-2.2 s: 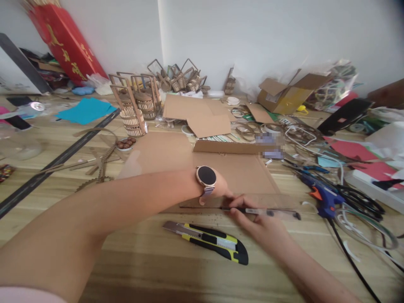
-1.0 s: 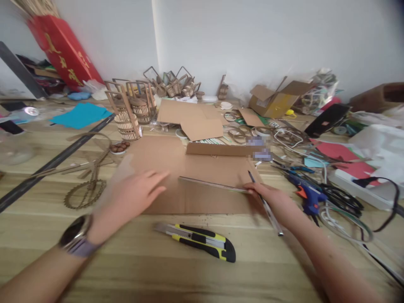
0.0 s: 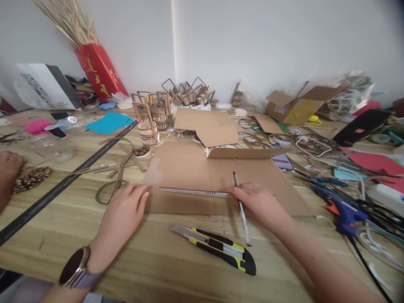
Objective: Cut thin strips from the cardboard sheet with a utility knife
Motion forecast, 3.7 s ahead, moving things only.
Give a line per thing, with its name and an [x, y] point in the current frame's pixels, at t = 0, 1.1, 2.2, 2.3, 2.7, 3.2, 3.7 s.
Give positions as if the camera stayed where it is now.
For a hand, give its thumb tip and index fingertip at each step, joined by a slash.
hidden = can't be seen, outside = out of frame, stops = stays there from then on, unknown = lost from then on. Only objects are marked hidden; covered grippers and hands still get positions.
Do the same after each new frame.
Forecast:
clear plastic ruler: [197, 192] [196, 203] [184, 203] stops
black and white pen: [242, 209] [249, 210] [243, 209] [248, 210] [250, 211] stops
left hand: [147, 194]/[151, 187] [154, 205]/[162, 200] [141, 203]/[149, 194] stops
right hand: [237, 196]/[226, 195] [240, 207]/[237, 205] [234, 206]/[231, 202] [237, 207]/[234, 202] [240, 207]/[236, 203] [240, 208]/[236, 205] [239, 208]/[237, 207]

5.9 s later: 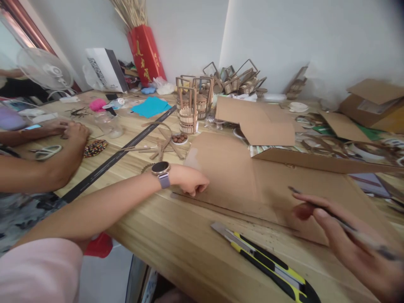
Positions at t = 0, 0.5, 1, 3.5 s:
clear plastic ruler: [226, 203] [239, 208] [233, 206] [227, 205]
black and white pen: hidden [210, 200] [200, 204] [287, 219]
left hand: [191, 195]/[200, 194] [189, 191]/[187, 192] [189, 186]/[188, 192] [203, 190]/[226, 202]

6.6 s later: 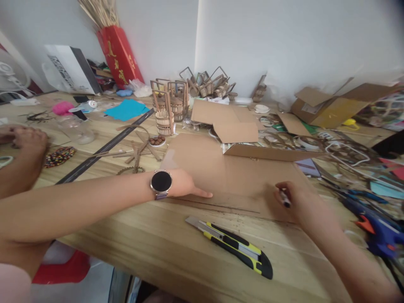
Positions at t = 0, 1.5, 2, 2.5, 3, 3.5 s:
clear plastic ruler: [206, 200] [190, 168] stops
black and white pen: [284, 197] [229, 167] stops
yellow and black utility knife: [231, 244] [321, 210] [327, 209] [297, 222] [287, 234] [260, 207]
large brown cardboard sheet: [227, 179] [227, 179] [218, 181] [218, 177] stops
right hand: [276, 192]/[275, 187] [308, 203]/[319, 208] [305, 201]/[316, 205] [285, 206]/[280, 210] [276, 224]/[264, 215] [256, 212]/[248, 206]

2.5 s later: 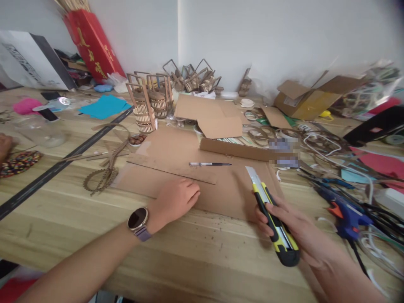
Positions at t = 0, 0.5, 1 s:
yellow and black utility knife: [272, 216] [263, 229] [239, 203]
left hand: [197, 192]/[195, 196] [198, 193]/[195, 198] [203, 179]/[204, 171]
right hand: [262, 201]/[259, 204] [253, 220]/[243, 210] [236, 208]/[228, 203]

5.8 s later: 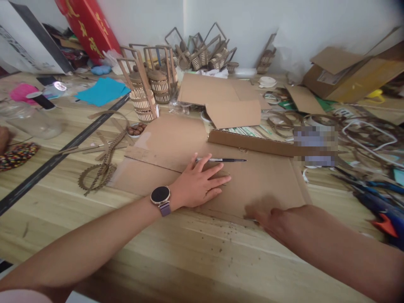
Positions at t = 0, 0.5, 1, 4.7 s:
left hand: [221, 191]/[229, 179] [221, 190]/[229, 179] [232, 195]/[238, 180] [238, 202]/[241, 183]

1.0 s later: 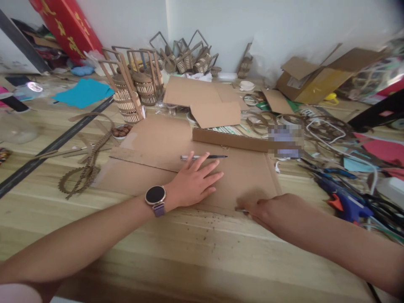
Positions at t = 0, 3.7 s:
left hand: [215, 188]/[220, 175] [220, 194]/[224, 178]

